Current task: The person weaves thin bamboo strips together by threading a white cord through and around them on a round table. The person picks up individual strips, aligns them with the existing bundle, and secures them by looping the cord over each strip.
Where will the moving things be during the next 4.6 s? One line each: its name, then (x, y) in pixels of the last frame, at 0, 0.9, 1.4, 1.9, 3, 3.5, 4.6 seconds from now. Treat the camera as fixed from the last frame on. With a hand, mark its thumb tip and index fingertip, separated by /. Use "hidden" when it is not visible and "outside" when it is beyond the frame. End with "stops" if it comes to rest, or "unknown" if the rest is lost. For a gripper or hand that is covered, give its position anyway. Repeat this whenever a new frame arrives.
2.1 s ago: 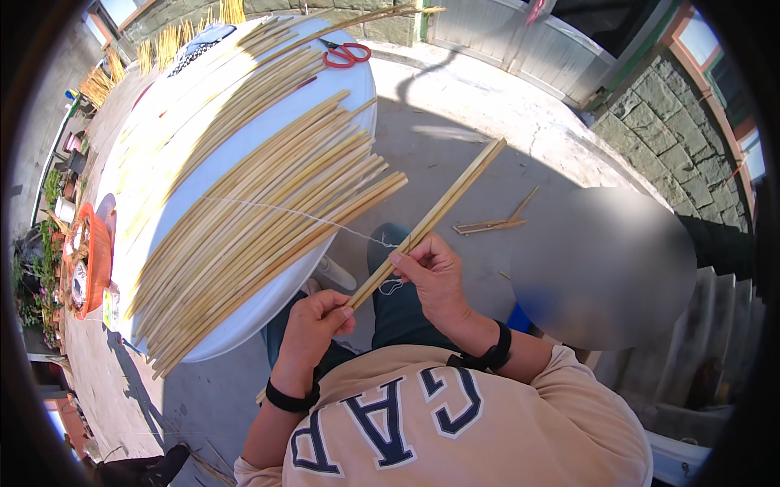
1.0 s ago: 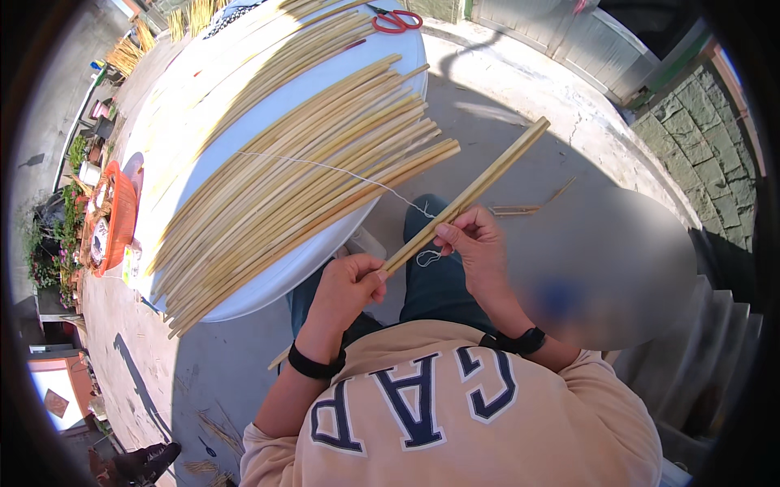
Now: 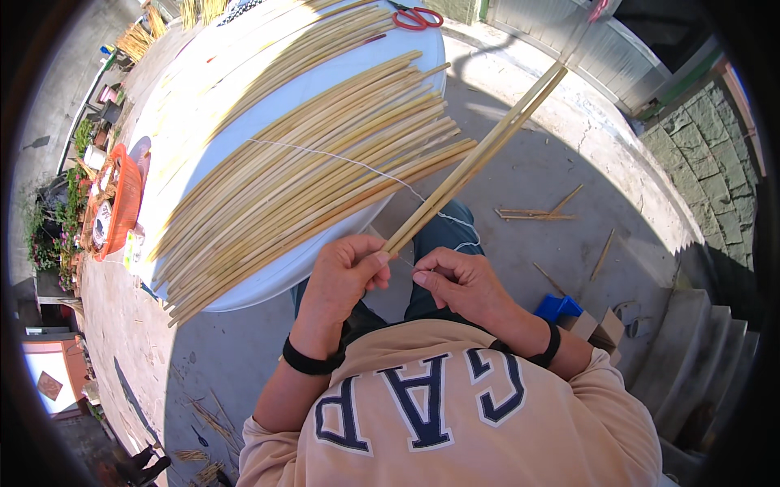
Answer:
pair of bamboo strips: (396, 243) (397, 244) (399, 247) (403, 251) (404, 254) (415, 265) (406, 256)
left hand: (384, 254)/(393, 256) (384, 255)/(393, 255) (387, 261)/(393, 260) (388, 263)/(395, 260) (393, 266)/(398, 261) (399, 274)/(402, 269) (398, 264)/(403, 258)

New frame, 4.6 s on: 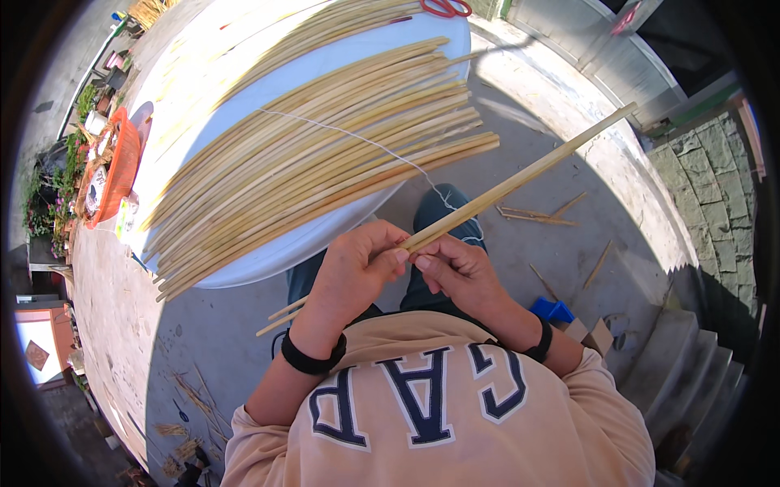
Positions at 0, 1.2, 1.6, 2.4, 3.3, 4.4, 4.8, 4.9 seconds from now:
pair of bamboo strips: (412, 245) (421, 252) (411, 248) (413, 250) (408, 249) (381, 263) (379, 279) (379, 280)
left hand: (403, 252)/(408, 247) (410, 261)/(411, 255) (400, 255)/(404, 259) (404, 260)/(402, 262) (398, 260)/(400, 247) (387, 267)/(384, 259) (393, 281)/(386, 282) (390, 279)/(385, 277)
right hand: (420, 261)/(413, 259) (426, 263)/(415, 259) (420, 269)/(412, 274) (415, 266)/(410, 266) (416, 268)/(409, 265) (437, 283)/(442, 265) (412, 275)/(407, 263) (411, 275)/(407, 260)

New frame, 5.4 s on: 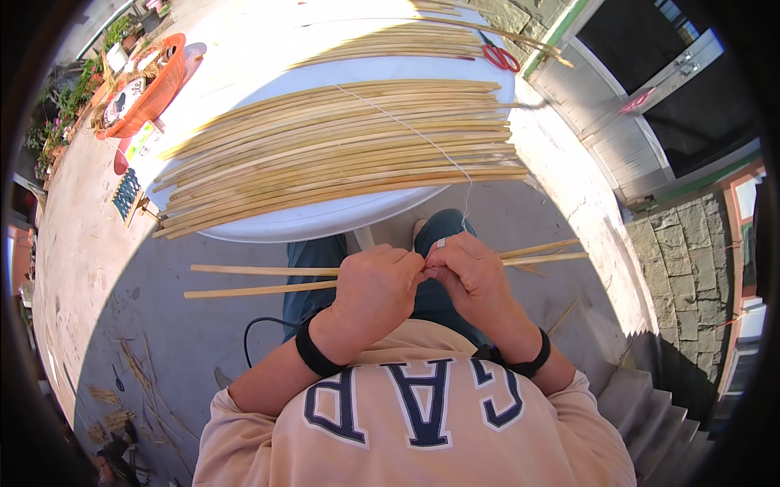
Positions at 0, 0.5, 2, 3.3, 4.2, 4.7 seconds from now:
pair of bamboo strips: (402, 269) (387, 264) (378, 240) (351, 133) (336, 94) (337, 103)
white cord: (469, 181) (467, 180) hidden (381, 155) outside outside
left hand: (420, 274)/(419, 271) (410, 270)/(411, 267) (351, 257)/(358, 246) (347, 125)/(338, 111) (326, 84)/(319, 84) (327, 93)/(322, 88)

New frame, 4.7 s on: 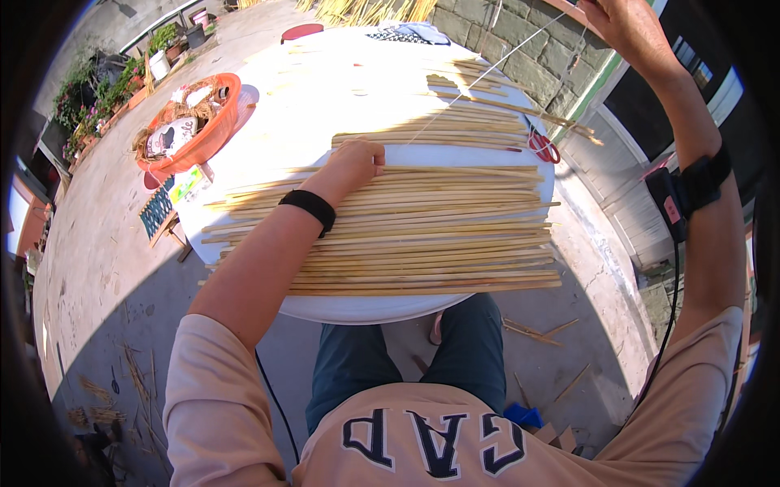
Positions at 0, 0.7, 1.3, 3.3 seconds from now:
pair of bamboo strips: (383, 172) (400, 163) (386, 165) (386, 165)
white cord: (490, 71) (490, 63) (482, 59) (486, 54)
left hand: (381, 170)/(376, 163) (409, 203)/(389, 161) (409, 210)/(387, 166) (425, 205)/(403, 165)
right hand: (589, 3)/(597, 9) (582, 5)/(600, 8) outside/(579, 6) outside

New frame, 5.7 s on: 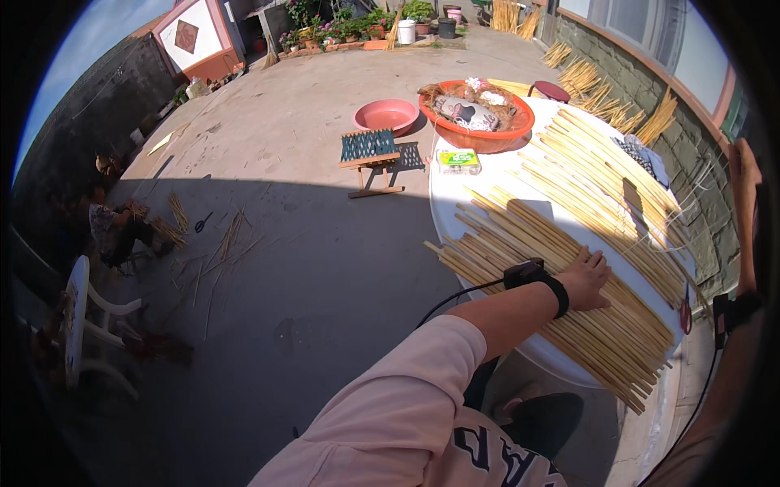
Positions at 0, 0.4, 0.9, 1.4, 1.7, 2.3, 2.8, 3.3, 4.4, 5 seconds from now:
white cord: (676, 213) (694, 246) (693, 250) (688, 243) (691, 244) (697, 239) (694, 245) (692, 269) (694, 295) (666, 332)
left hand: (609, 308)/(610, 269) (602, 289)/(602, 255) (572, 255)/(580, 219) (586, 284)/(586, 247) (585, 294)/(581, 248) stops
right hand: (733, 148)/(738, 153) (740, 178)/(742, 182) (742, 193)/(744, 197) (740, 176)/(743, 175) (739, 191)/(742, 195) (748, 192)/(752, 191) (742, 204)/(745, 205) (743, 231)/(747, 234) (735, 258)/(739, 261) (717, 301)/(720, 304)

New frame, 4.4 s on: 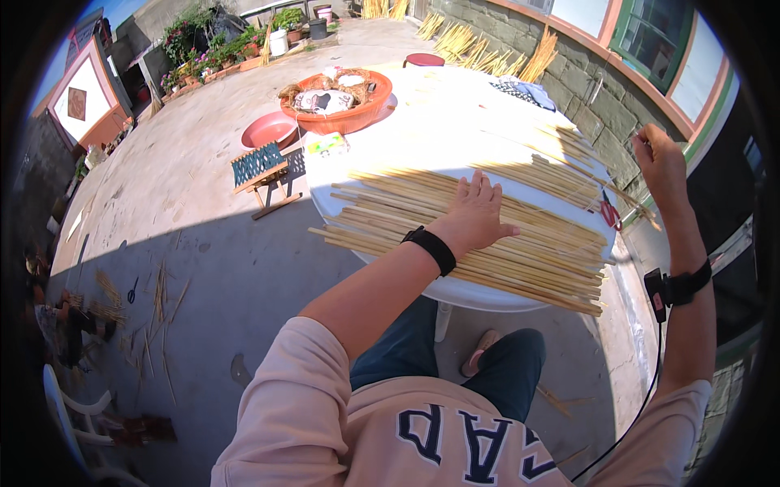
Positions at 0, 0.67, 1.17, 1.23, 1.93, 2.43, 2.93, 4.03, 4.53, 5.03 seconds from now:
white cord: (603, 189) (582, 228) (560, 259) (558, 266) (533, 305) (518, 325) (509, 321) (507, 319) (499, 323) (505, 319)
red-tipped bamboo strip: (500, 173) (500, 173) (500, 173) (500, 173) (500, 173) (500, 173) (490, 177) (486, 181) (480, 177) (486, 186)
left hand: (516, 231)/(495, 186) (485, 330)/(492, 299) (474, 307)/(486, 282) (479, 305)/(487, 275) (491, 307)/(490, 263) (476, 230)/(487, 199) (477, 164)/(476, 163) (469, 176)/(472, 171) (473, 169)/(475, 168) (484, 182)/(484, 179)
right hand: (636, 139)/(643, 141) (628, 180)/(632, 182) (591, 261)/(596, 261) (587, 275)/(591, 274) unknown

